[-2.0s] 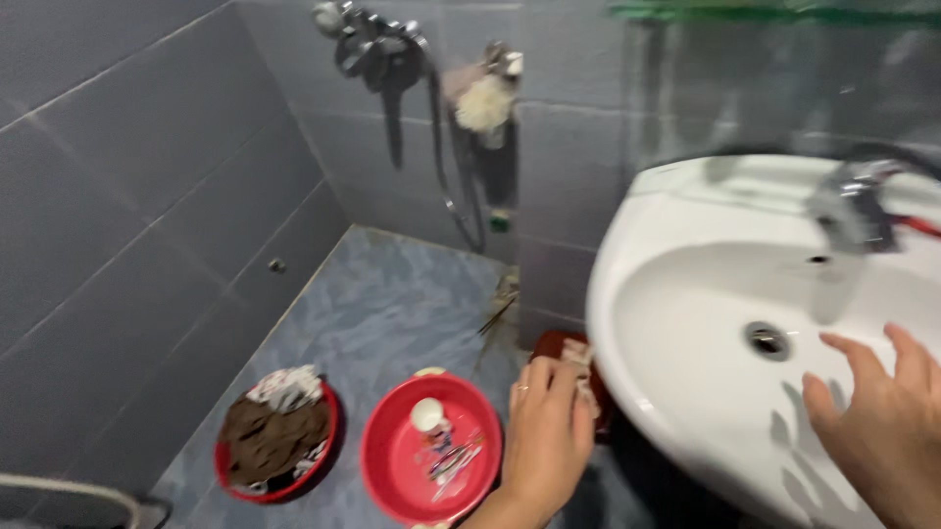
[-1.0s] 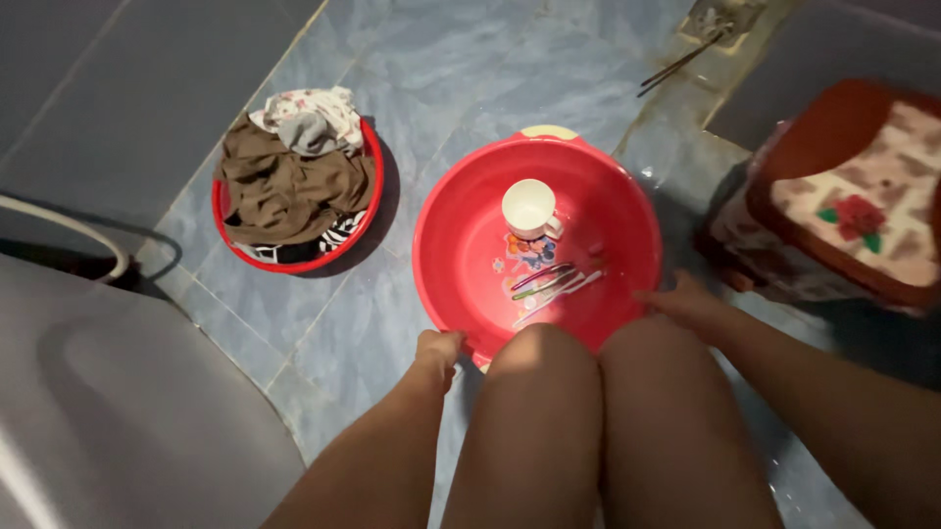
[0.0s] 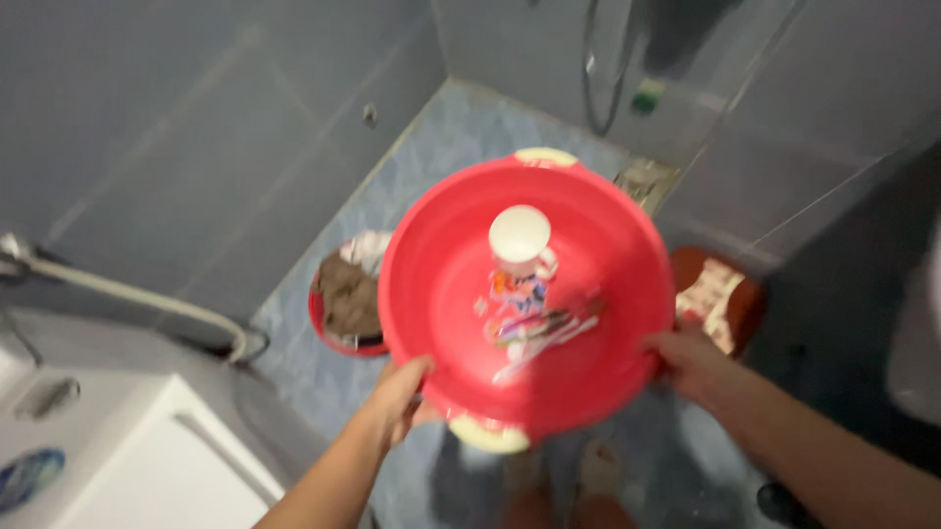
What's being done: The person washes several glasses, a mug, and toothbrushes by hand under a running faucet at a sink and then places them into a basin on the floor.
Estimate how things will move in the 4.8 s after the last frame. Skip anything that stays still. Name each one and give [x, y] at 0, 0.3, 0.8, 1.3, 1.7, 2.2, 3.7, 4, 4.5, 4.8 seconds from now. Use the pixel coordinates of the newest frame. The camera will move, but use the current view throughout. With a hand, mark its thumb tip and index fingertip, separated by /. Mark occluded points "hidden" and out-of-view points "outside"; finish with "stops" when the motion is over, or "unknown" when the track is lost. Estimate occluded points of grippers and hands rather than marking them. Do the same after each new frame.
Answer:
red plastic basin with cartoon print: [526, 298] [472, 382] [489, 369] [531, 371] [543, 365] [548, 367] [561, 381] [565, 380] [558, 383] [569, 382]
white mug with printed picture: [520, 242] [460, 316] [455, 294] [483, 299] [495, 295] [503, 297] [521, 309] [528, 308] [527, 309] [537, 307]
bunch of colorful toothbrushes: [544, 335] [501, 420] [510, 418] [513, 440] [533, 427] [536, 431] [564, 445] [565, 445] [567, 443] [577, 441]
left hand: [433, 363]/[441, 356] [371, 468]/[385, 459] [350, 482]/[367, 482] [387, 484]/[400, 475] [399, 473]/[409, 466] [407, 470]/[417, 464] [412, 459]/[429, 460] [410, 454]/[428, 459] [400, 458]/[412, 460] [412, 457]/[419, 459]
right hand: [638, 340]/[640, 321] [614, 407]/[604, 400] [648, 323]/[691, 259] [579, 443]/[539, 371] [599, 429]/[548, 376] [574, 401]/[556, 387] [582, 418]/[572, 406] [583, 417]/[578, 406] [587, 400]/[575, 374] [602, 417]/[596, 405]

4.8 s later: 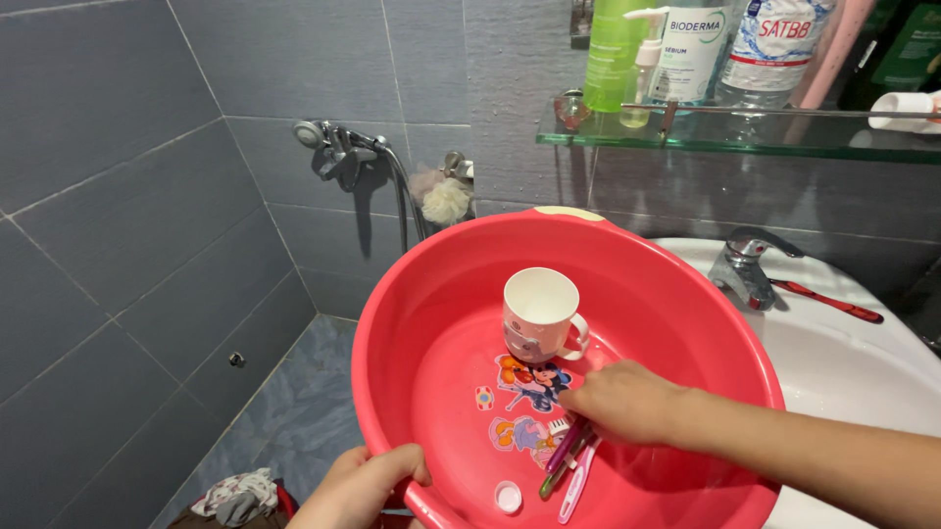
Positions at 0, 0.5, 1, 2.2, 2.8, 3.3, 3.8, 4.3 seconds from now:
red plastic basin with cartoon print: [566, 386] [572, 383] [592, 396] [468, 397] [430, 374] [359, 257] [348, 233] [471, 304]
white mug with printed picture: [540, 314] [538, 310] [540, 319] [447, 331] [487, 261] [537, 162] [582, 138] [622, 198]
bunch of colorful toothbrushes: [575, 439] [596, 430] [621, 431] [503, 306] [551, 253] [610, 159] [660, 140] [690, 203]
left hand: [422, 461]/[427, 465] [462, 468]/[468, 461] [487, 472]/[495, 448] outside/[329, 525] [400, 447]/[410, 445] [374, 319]/[379, 317] [363, 312]/[365, 311] [482, 302]/[478, 301]
right hand: [595, 425]/[589, 413] [593, 387]/[646, 396] [604, 407]/[615, 412] [473, 309]/[500, 314] [521, 251]/[531, 256] [579, 160]/[593, 172] [631, 140]/[632, 157] [665, 196]/[673, 211]

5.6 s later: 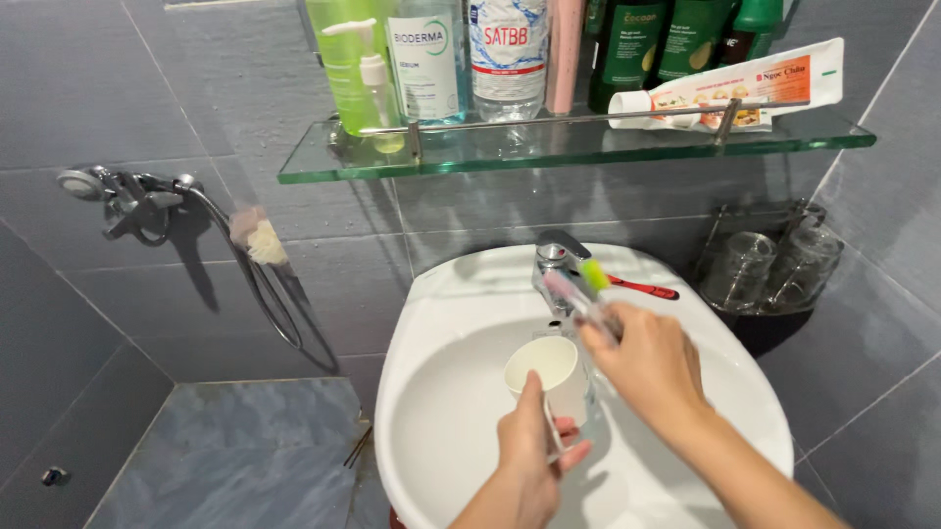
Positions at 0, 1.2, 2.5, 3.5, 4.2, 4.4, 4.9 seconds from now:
white mug with printed picture: [547, 379] [594, 396] [570, 407] [501, 421] [507, 438] [514, 432] [513, 372]
bunch of colorful toothbrushes: [606, 323] [600, 267] [595, 289] [701, 462] [662, 495] [666, 494] [657, 485]
chrome faucet lever: [559, 247] [564, 266] [562, 282] stops
left hand: [531, 378]/[561, 403] [574, 363]/[561, 398] [552, 386]/[552, 403] [509, 479]/[516, 468] [537, 497]/[523, 480] [546, 487]/[531, 472] [476, 358]/[463, 380]
right hand: [582, 328]/[610, 337] [593, 277]/[584, 274] [585, 300]/[571, 271] [658, 455]/[656, 442] [618, 470]/[613, 485] [622, 468]/[617, 479] [615, 458]/[612, 467]

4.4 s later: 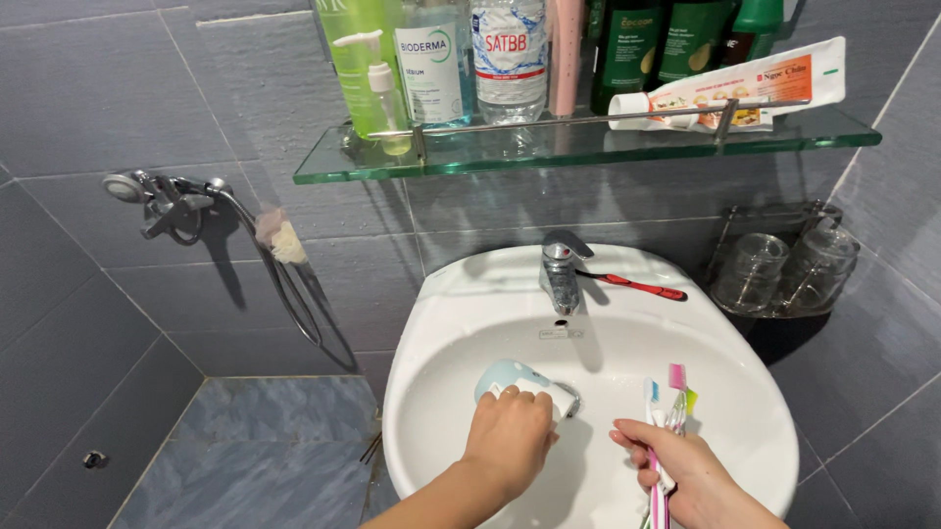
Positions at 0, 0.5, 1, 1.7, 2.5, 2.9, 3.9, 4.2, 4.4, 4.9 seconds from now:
white mug with printed picture: [520, 391] [519, 333] [483, 260] [490, 261] stops
bunch of colorful toothbrushes: [663, 447] [655, 439] [640, 423] [634, 420] [595, 415] [592, 417] [561, 401] [565, 395] [564, 396] [566, 405]
left hand: [550, 438]/[536, 426] [483, 320]/[471, 342] [453, 255]/[460, 278] [465, 257]/[468, 272] [552, 343]/[544, 351] [601, 369]/[608, 386] [574, 363]/[585, 363] [577, 357]/[587, 362] [577, 356]/[586, 363] [588, 366]/[585, 371]
right hand: [622, 425]/[618, 435] [615, 415]/[613, 425] [598, 400]/[598, 409] [595, 401]/[591, 411] [579, 389]/[574, 390] [574, 403]/[564, 395] [579, 258]/[556, 236] [574, 257]/[556, 243] [570, 274]/[558, 222] [581, 352]/[579, 341]

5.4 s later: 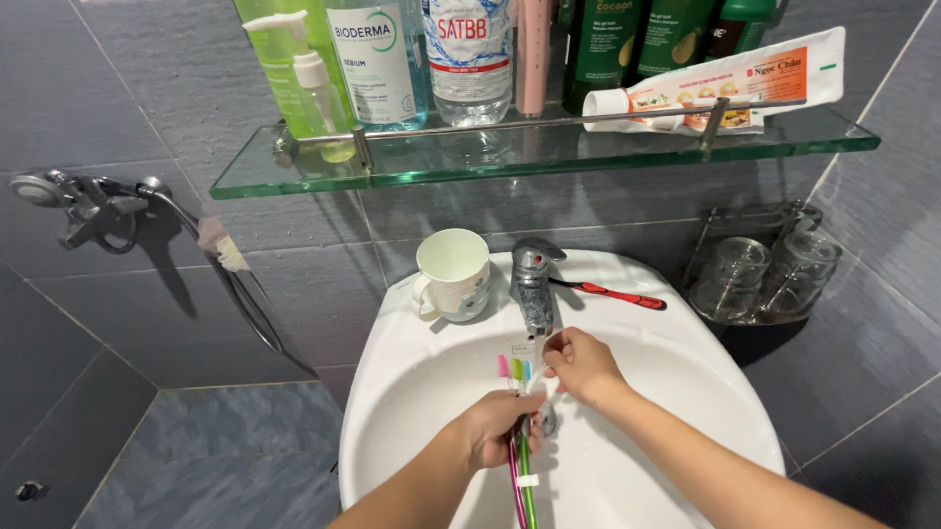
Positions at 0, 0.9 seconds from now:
bunch of colorful toothbrushes: [520, 436] [520, 415]
left hand: [543, 396]/[538, 407] [540, 361]/[538, 368]
right hand: [550, 355]/[551, 350] [548, 367]/[540, 377]

